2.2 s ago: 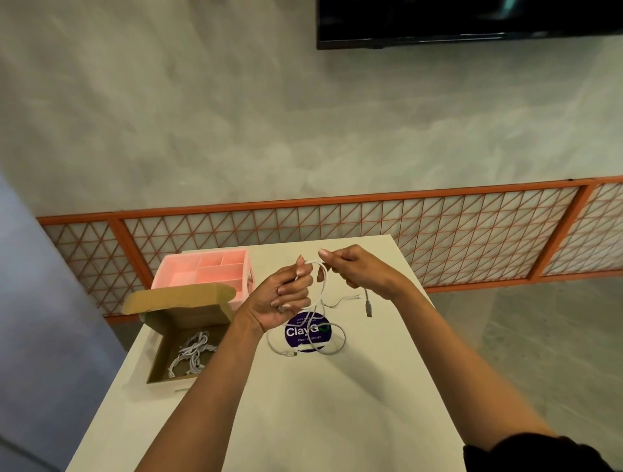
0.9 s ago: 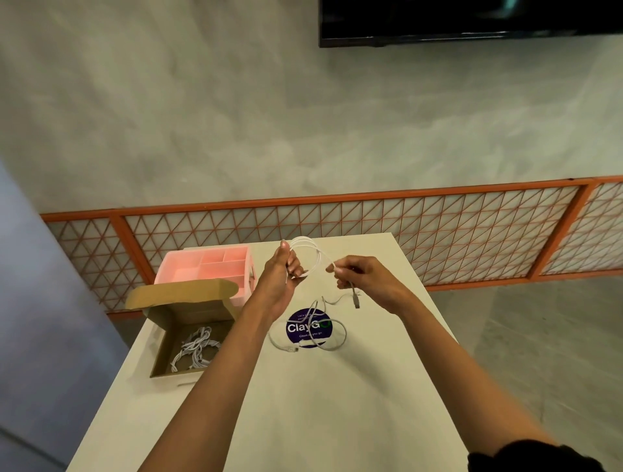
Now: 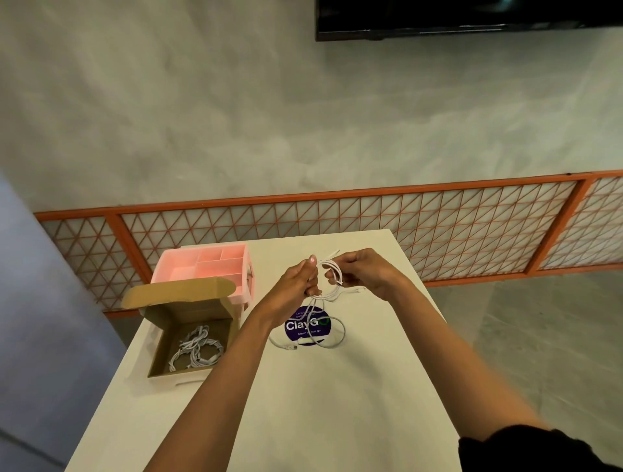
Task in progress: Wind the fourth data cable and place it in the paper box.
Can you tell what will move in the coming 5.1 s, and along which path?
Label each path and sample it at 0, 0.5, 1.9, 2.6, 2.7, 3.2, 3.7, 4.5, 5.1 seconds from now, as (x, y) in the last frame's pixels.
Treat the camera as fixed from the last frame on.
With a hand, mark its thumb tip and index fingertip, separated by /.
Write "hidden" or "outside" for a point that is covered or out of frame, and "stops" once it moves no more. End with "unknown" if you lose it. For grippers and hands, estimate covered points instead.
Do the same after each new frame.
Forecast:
white data cable: (330, 275) (319, 271) (313, 275) (316, 266) (316, 266) (311, 267) (311, 271) (297, 270) (300, 271)
left hand: (314, 257)/(310, 278) (304, 254)/(304, 273) (300, 252)/(302, 273) (324, 262)/(323, 262) (323, 260)/(323, 263) (318, 259)/(318, 268) (315, 259)/(314, 271) (297, 258)/(295, 267) (286, 252)/(296, 272)
right hand: (333, 266)/(327, 269) (325, 277)/(332, 266) (342, 244)/(329, 248) (343, 247)/(335, 240) (342, 249)/(333, 242) (333, 259)/(325, 253) (325, 262)/(313, 269) (324, 274)/(309, 278) (338, 259)/(326, 258)

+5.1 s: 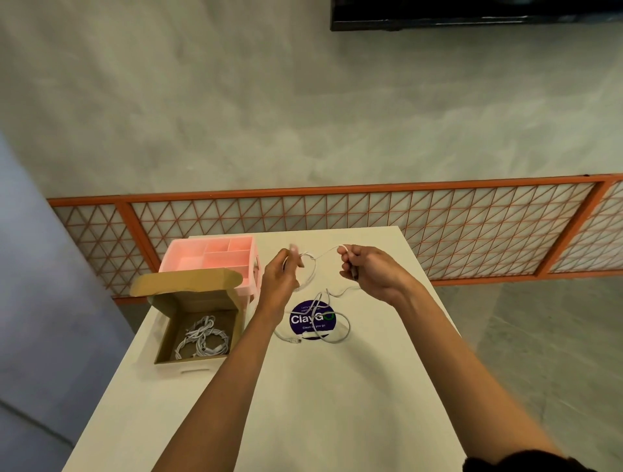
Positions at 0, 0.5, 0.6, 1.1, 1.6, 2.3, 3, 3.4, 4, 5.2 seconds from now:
white data cable: (307, 266) (325, 261) (323, 263) (315, 258) (316, 259) (316, 262) (304, 264) (301, 261) (307, 265) (299, 261)
left hand: (294, 246)/(303, 266) (312, 267)/(316, 272) (308, 262)/(314, 270) (319, 246)/(321, 243) (319, 244)/(319, 247) (319, 248)/(318, 251) (305, 250)/(300, 256) (304, 249)/(296, 257) (318, 254)/(322, 243) (307, 251)/(303, 251)
right hand: (345, 255)/(334, 253) (353, 231)/(348, 242) (354, 229)/(348, 241) (348, 232)/(341, 242) (331, 259)/(327, 258) (324, 247)/(316, 255) (328, 274)/(313, 275) (316, 258)/(310, 263) (336, 253)/(329, 254) (314, 274)/(312, 269)

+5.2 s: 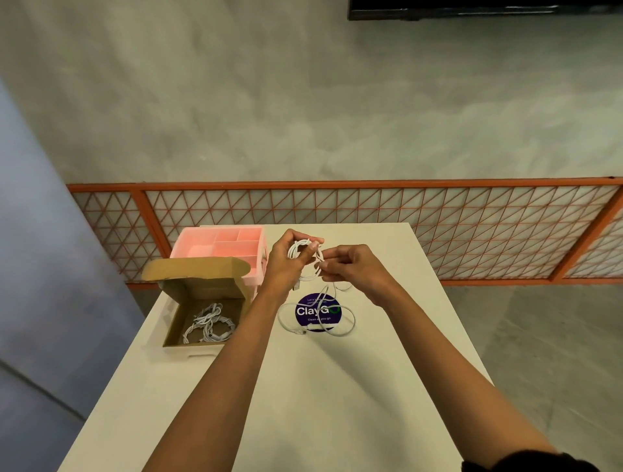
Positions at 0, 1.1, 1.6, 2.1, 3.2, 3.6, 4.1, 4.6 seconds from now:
white data cable: (307, 252) (304, 259) (314, 259) (307, 257) (309, 266) (299, 267) (273, 279) (244, 292)
left hand: (316, 243)/(311, 243) (314, 248)/(311, 243) (311, 262)/(306, 269) (303, 257)/(300, 268) (307, 266)/(302, 272) (298, 267)/(296, 270) (277, 283)/(274, 284) (254, 297)/(247, 292)
right hand: (322, 265)/(319, 260) (315, 267)/(311, 266) (323, 265)/(321, 264) (312, 270)/(321, 259) (320, 273)/(327, 263) (316, 270)/(315, 269) (291, 282)/(294, 280) (258, 290)/(258, 290)

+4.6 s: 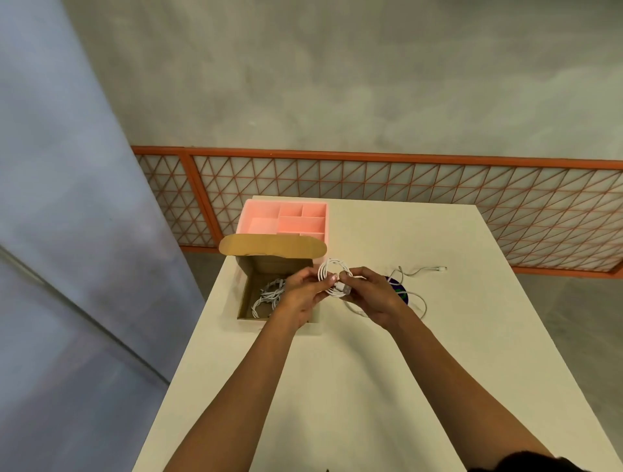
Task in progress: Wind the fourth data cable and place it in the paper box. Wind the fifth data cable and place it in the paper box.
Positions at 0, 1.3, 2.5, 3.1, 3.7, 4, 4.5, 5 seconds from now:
white data cable: (335, 277) (281, 287) (284, 294) stops
light grey data cable: (402, 290) (402, 290) (396, 292) (396, 282) (400, 286) (400, 310) (433, 304) (457, 282)
left hand: (334, 280)/(329, 275) (284, 295)/(282, 292) (356, 298)/(346, 289) (354, 266)/(364, 270) (371, 214)/(391, 221) (361, 220)/(381, 223) (401, 241)/(414, 252) (410, 239)/(436, 256)
right hand: (340, 274)/(340, 274) (296, 300)/(295, 305) (380, 283)/(376, 272) (393, 276)/(390, 272) (387, 255)/(391, 269) (378, 280)/(391, 303) (400, 250)/(403, 254) (413, 232)/(426, 234)

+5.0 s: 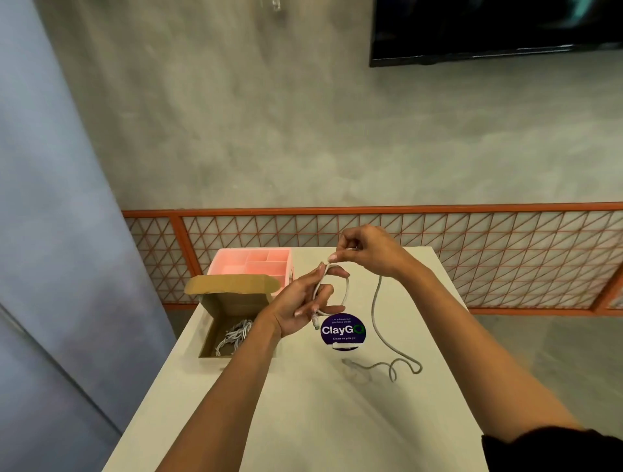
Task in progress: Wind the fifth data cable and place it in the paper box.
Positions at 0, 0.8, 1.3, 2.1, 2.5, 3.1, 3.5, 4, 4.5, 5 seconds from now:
light grey data cable: (365, 297) (336, 284) (328, 300) (338, 277) (338, 285) (334, 283) (337, 280) (337, 287) (323, 276) (325, 276)
left hand: (326, 264)/(349, 277) (317, 251)/(336, 247) (307, 254)/(316, 251) (326, 264)/(351, 268) (331, 264)/(326, 281) (320, 261)/(323, 274) (319, 260)/(322, 274) (323, 267)/(326, 280) (315, 248)/(331, 242) (322, 244)/(332, 245)
right hand: (328, 258)/(338, 259) (349, 297)/(344, 305) (320, 300)/(326, 322) (336, 243)/(339, 241) (338, 248)/(337, 265) (341, 253)/(330, 276) (339, 247)/(349, 269) (342, 242)/(341, 261) (344, 294)/(342, 304) (326, 300)/(331, 315)

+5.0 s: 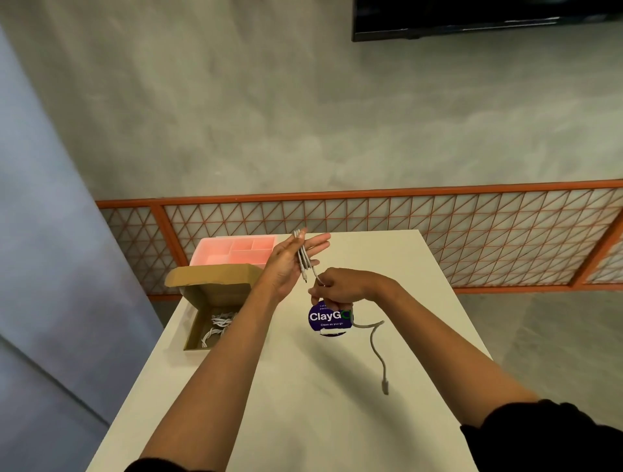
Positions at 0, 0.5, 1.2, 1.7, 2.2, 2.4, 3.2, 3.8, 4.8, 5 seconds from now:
light grey data cable: (308, 265) (312, 268) (320, 274) (315, 272) (320, 266) (321, 264) (324, 273) (325, 270) (311, 264) (309, 263)
left hand: (305, 231)/(315, 232) (317, 251)/(316, 243) (318, 258)/(338, 271) (314, 249)/(305, 262) (304, 243)/(312, 260) (306, 242)/(312, 258) (314, 249)/(307, 266) (319, 243)/(311, 260) (302, 240)/(301, 258) (302, 238)/(300, 256)
right hand: (311, 289)/(316, 303) (333, 278)/(332, 284) (334, 251)/(344, 258) (325, 255)/(324, 271) (328, 243)/(328, 263) (329, 241)/(327, 261) (363, 246)/(356, 244) (341, 248)/(335, 242) (315, 254)/(325, 260) (319, 257)/(313, 264)

